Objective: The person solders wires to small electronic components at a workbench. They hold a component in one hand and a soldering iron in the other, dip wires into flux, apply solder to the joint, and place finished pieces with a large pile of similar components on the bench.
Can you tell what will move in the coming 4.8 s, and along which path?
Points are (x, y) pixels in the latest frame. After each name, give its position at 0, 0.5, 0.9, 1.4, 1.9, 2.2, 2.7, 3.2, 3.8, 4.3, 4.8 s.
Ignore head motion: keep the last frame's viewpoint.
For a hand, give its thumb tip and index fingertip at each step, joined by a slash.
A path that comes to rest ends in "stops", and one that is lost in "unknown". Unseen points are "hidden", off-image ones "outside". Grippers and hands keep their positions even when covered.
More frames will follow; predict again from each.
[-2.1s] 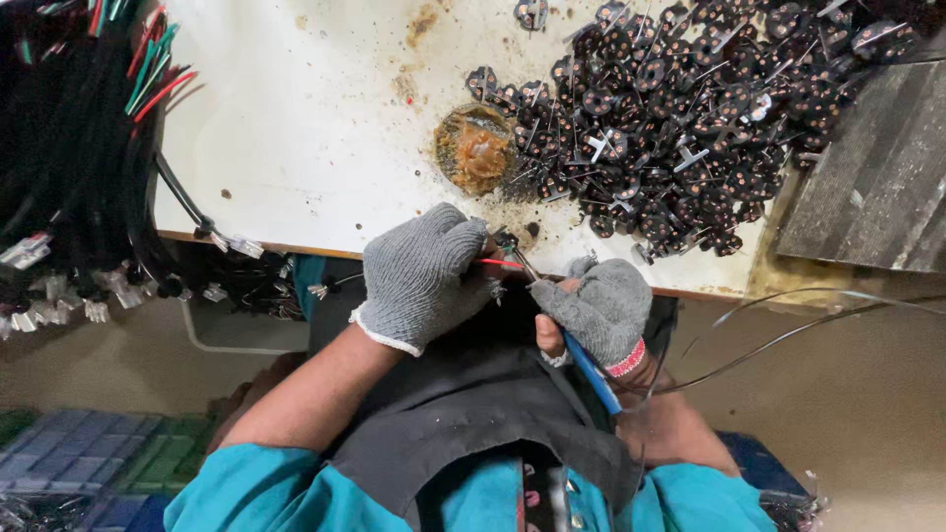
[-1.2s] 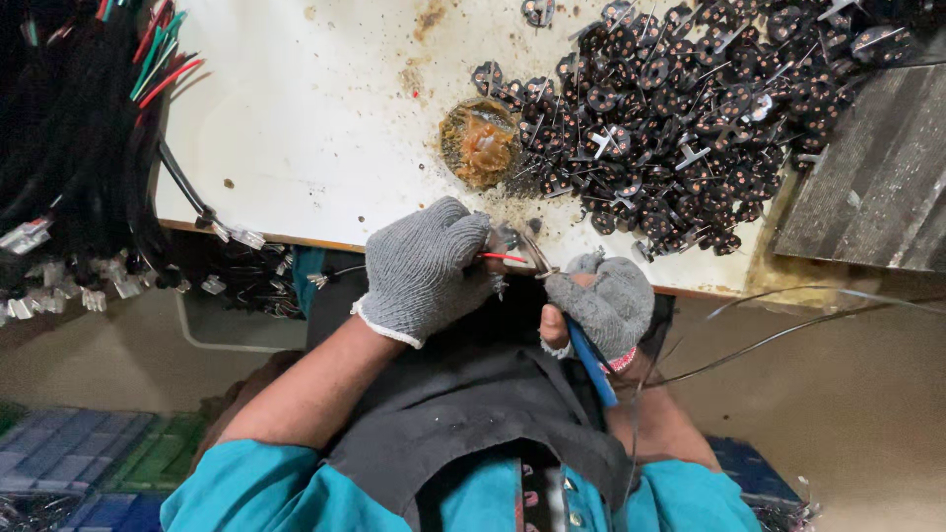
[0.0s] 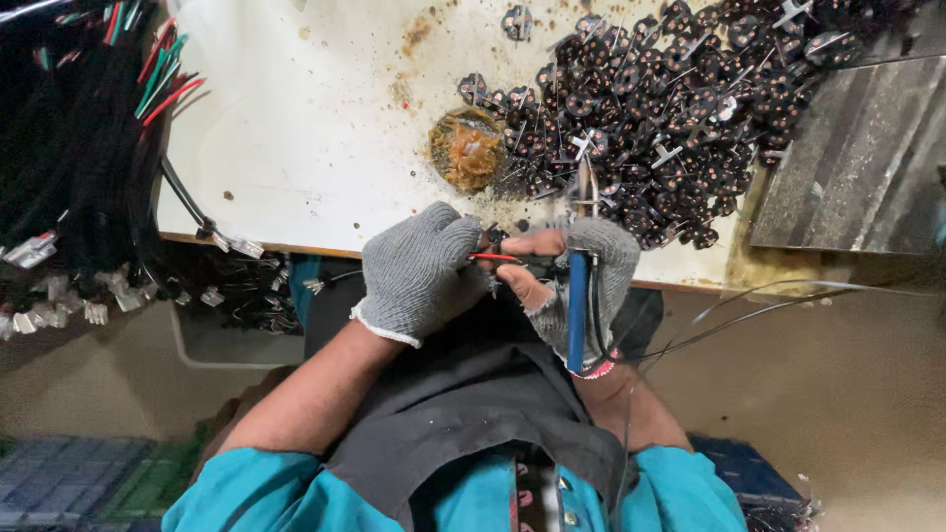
blue-handled soldering iron: (579, 273) (592, 271) (588, 272) (601, 268) (581, 282) (568, 285) (561, 285) (538, 282) (534, 282) (559, 298) (556, 324)
black cable with colored wires: (477, 257) (477, 274) (479, 269) (377, 186) (390, 168) (386, 163) (443, 279) (472, 266) (464, 254) (467, 250) (474, 249)
small round black component: (495, 236) (511, 244) (478, 213) (374, 126) (398, 105) (389, 98) (485, 245) (497, 258) (484, 244) stops
left hand: (483, 263)/(474, 249) (489, 286)/(494, 251) (498, 283)/(487, 269) (424, 200)/(405, 205) (428, 174)/(407, 171) (423, 165)/(404, 166) (465, 307)/(451, 300) (479, 298)/(463, 284) (472, 261)/(463, 250) (476, 246)/(465, 243) (480, 263)/(471, 252)
right hand: (498, 259)/(523, 239) (514, 265)/(522, 260) (518, 265)/(524, 260) (544, 243)/(562, 243) (527, 252)/(555, 250) (514, 249)/(543, 257) (490, 279)/(515, 251) (506, 266)/(498, 252) (494, 265)/(498, 255) (506, 304)/(516, 254) (525, 311)/(525, 284)

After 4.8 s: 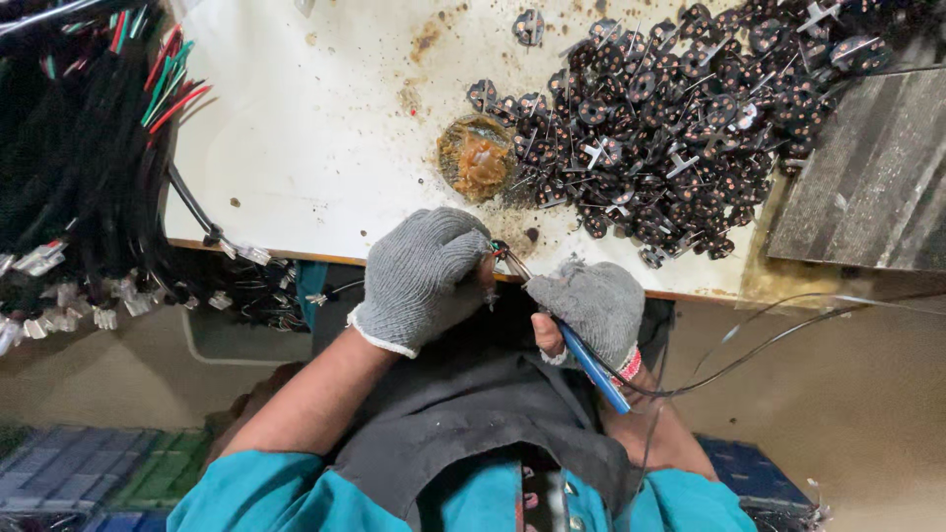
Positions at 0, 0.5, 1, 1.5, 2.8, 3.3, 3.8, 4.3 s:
blue-handled soldering iron: (565, 330) (550, 341) (564, 334) (554, 341) (570, 249) (590, 267) (559, 278) (542, 286)
left hand: (488, 268)/(479, 257) (491, 265)/(483, 255) (493, 260)/(482, 252) (494, 260)/(485, 251) (493, 249)/(489, 240) (491, 251)/(484, 242) stops
right hand: (533, 316)/(533, 289) (536, 313)/(525, 297) (539, 314)/(533, 294) (538, 318)/(524, 303) (553, 208)/(553, 198) (537, 241)/(566, 232) (527, 251)/(532, 237) (533, 255)/(519, 247)

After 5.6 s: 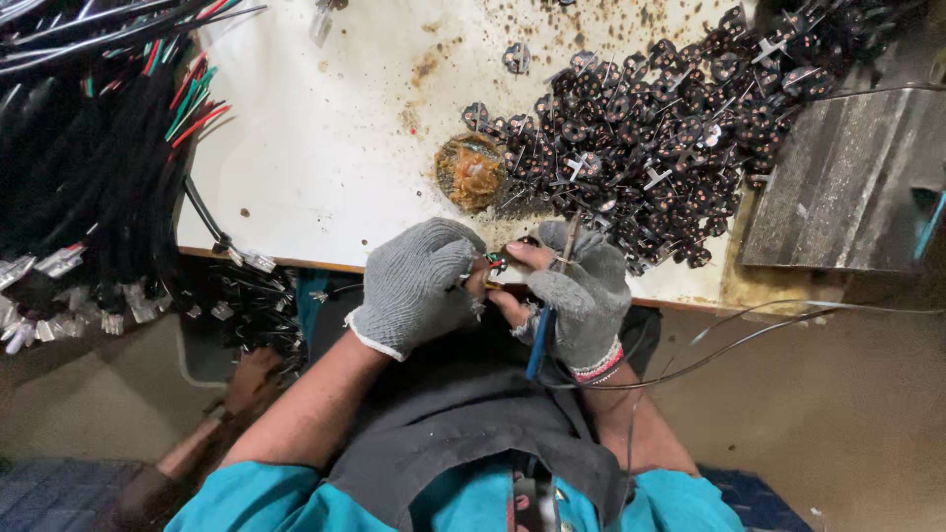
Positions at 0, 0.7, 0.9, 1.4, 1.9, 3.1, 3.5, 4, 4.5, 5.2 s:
blue-handled soldering iron: (553, 299) (553, 303) (546, 292) (534, 282) (545, 292) (593, 334) (579, 323) (576, 312) (578, 310) (562, 298)
black cable with colored wires: (479, 267) (437, 292) (439, 171) hidden hidden hidden hidden hidden hidden hidden
black cable with colored wires: hidden hidden hidden hidden hidden (475, 318) (470, 334) (452, 305) (459, 308) (393, 195)
small round black component: (497, 263) (502, 275) (498, 99) hidden hidden hidden hidden hidden hidden hidden
left hand: (481, 268)/(475, 262) (404, 315)/(412, 280) (376, 190)/(370, 185) (526, 374)/(518, 365) (196, 224)/(157, 207) (456, 332)/(463, 321) (493, 342)/(498, 316) (486, 311)/(475, 301) (487, 312)/(477, 303) (428, 197)/(411, 196)
right hand: (492, 287)/(517, 261) (491, 294)/(513, 257) (523, 266)/(518, 246) (517, 267)/(509, 255) (507, 266)/(516, 259) (522, 323)/(525, 303) (510, 318)/(518, 311) (504, 316)/(520, 291) (508, 306)/(518, 302) (514, 272)/(538, 276)

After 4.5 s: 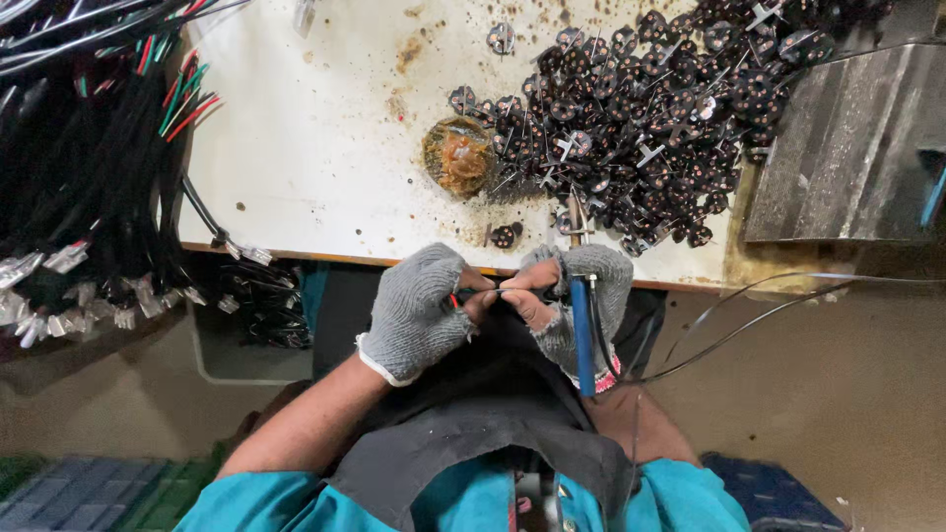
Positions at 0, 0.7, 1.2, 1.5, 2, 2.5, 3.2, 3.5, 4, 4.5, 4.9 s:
blue-handled soldering iron: (579, 296) (563, 284) (540, 284) (574, 303) (561, 334) (551, 348) (569, 342) (555, 351) (555, 347) (575, 320) (564, 279)
black cable with colored wires: (460, 297) (389, 187) (376, 226) (448, 268) (462, 275) (469, 281) (474, 277) stops
small round black component: (503, 236) (503, 236) (490, 248) (490, 247) (489, 253) stops
left hand: (488, 300)/(478, 292) (424, 188)/(408, 186) (422, 221)/(407, 220) (472, 261)/(461, 261) (479, 261)/(459, 266) (480, 274)/(463, 271) (485, 268)/(469, 269) stops
right hand: (509, 294)/(519, 290) (514, 260)/(538, 263) (494, 263)/(509, 255) (519, 321)/(531, 276) (523, 319)/(534, 300) (522, 326)/(521, 319) (535, 325)/(532, 315) (533, 331)/(531, 321) (526, 324)/(531, 330) (536, 300)/(548, 290) (518, 273)/(516, 261)

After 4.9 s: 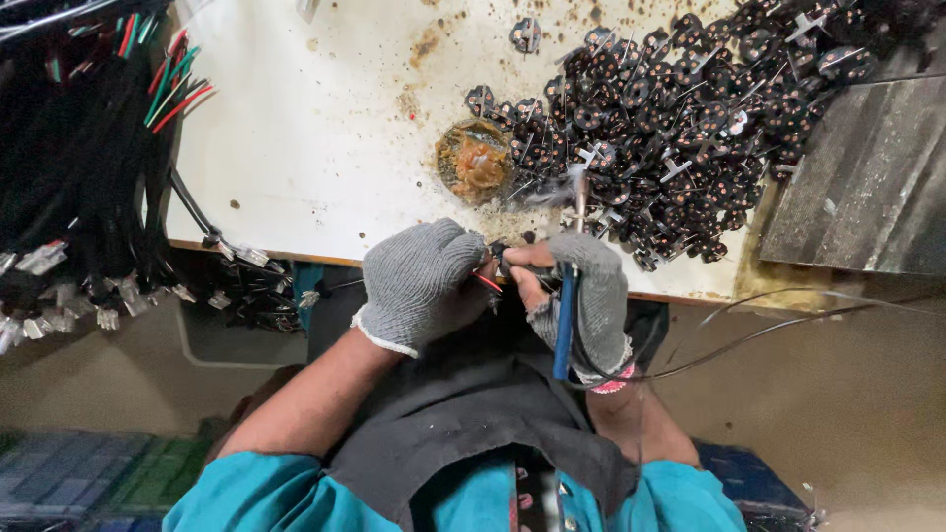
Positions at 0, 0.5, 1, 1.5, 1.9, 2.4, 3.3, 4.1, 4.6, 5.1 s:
blue-handled soldering iron: (569, 284) (558, 295) (570, 296) (575, 303) (568, 294) (570, 294) (570, 286) (543, 287) (535, 288) (557, 318)
black cable with colored wires: (477, 275) (478, 271) (474, 278) (461, 295) (391, 172) (400, 172) (463, 282) (459, 254) (463, 253) (470, 251)
small round black component: (500, 254) (501, 247) (504, 261) (455, 241) (402, 104) (409, 103) (520, 264) (488, 244) stops
left hand: (491, 265)/(473, 265) (490, 275)/(476, 257) (477, 300)/(484, 264) (486, 301)/(471, 299) (428, 168)/(408, 174) (434, 171)/(415, 172) (475, 322)/(464, 309) (472, 269)/(462, 257) (477, 259)/(464, 248) (480, 253)/(466, 247)
right hand: (522, 275)/(521, 263) (486, 281)/(504, 272) (502, 275)/(514, 280) (505, 296)/(513, 294) (516, 260)/(548, 271) (515, 261)/(544, 264) (512, 266)/(519, 253) (493, 268)/(503, 246) (494, 266)/(500, 257) (514, 330)/(525, 280)

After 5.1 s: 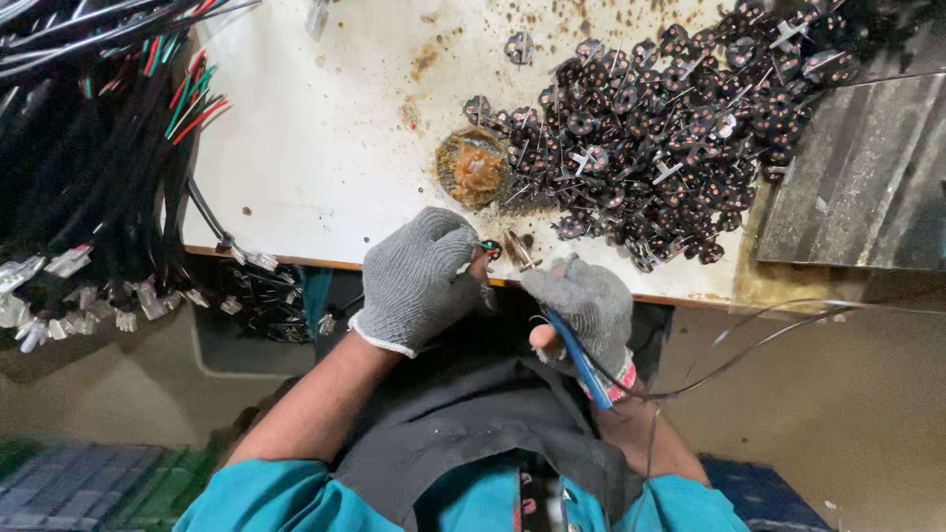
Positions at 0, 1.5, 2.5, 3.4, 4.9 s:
blue-handled soldering iron: (559, 322) (553, 337) (550, 349) (631, 285) (557, 306)
right hand: (516, 334)/(527, 285) (531, 320)/(526, 298) (529, 324)/(523, 310) (588, 250)/(593, 244) (532, 291)/(517, 280)

